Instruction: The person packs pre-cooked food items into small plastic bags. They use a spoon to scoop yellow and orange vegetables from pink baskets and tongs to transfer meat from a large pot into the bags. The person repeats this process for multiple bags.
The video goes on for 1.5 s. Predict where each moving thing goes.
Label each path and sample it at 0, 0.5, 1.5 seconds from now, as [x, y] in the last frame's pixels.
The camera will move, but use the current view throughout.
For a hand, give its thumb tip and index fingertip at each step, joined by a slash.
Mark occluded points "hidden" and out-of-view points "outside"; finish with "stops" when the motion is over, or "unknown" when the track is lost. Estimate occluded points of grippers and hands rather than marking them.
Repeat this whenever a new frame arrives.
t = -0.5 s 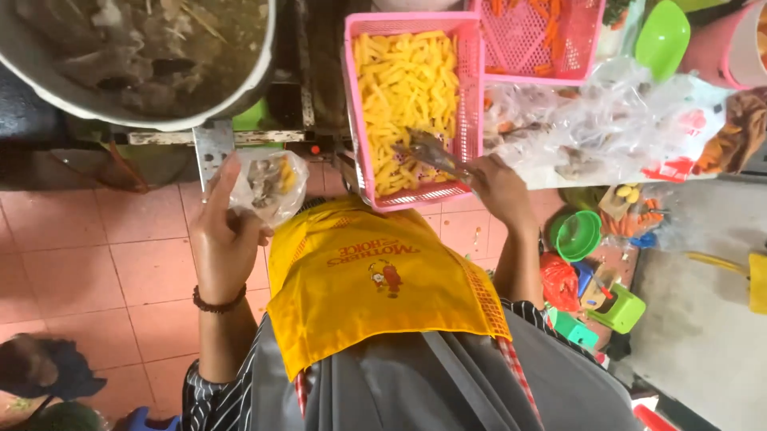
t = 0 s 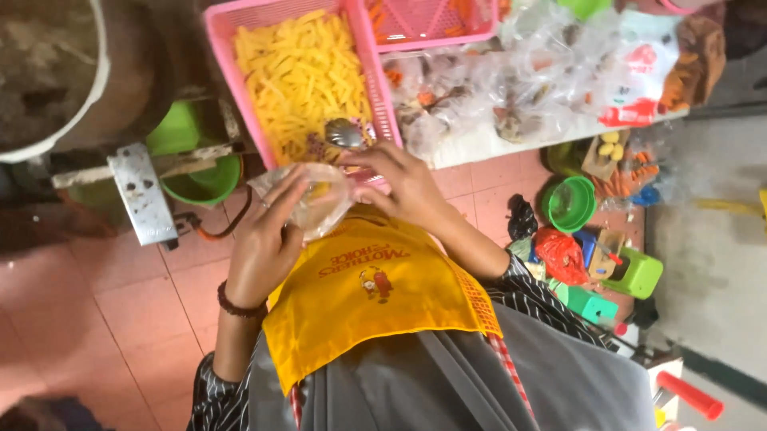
small clear plastic bag of food: [312, 199] [424, 225] [545, 85]
left hand: [293, 222]/[310, 180] [392, 238]/[415, 210] [433, 201]/[432, 177]
right hand: [351, 192]/[352, 161] [455, 216]/[456, 215] [579, 89]/[586, 65]

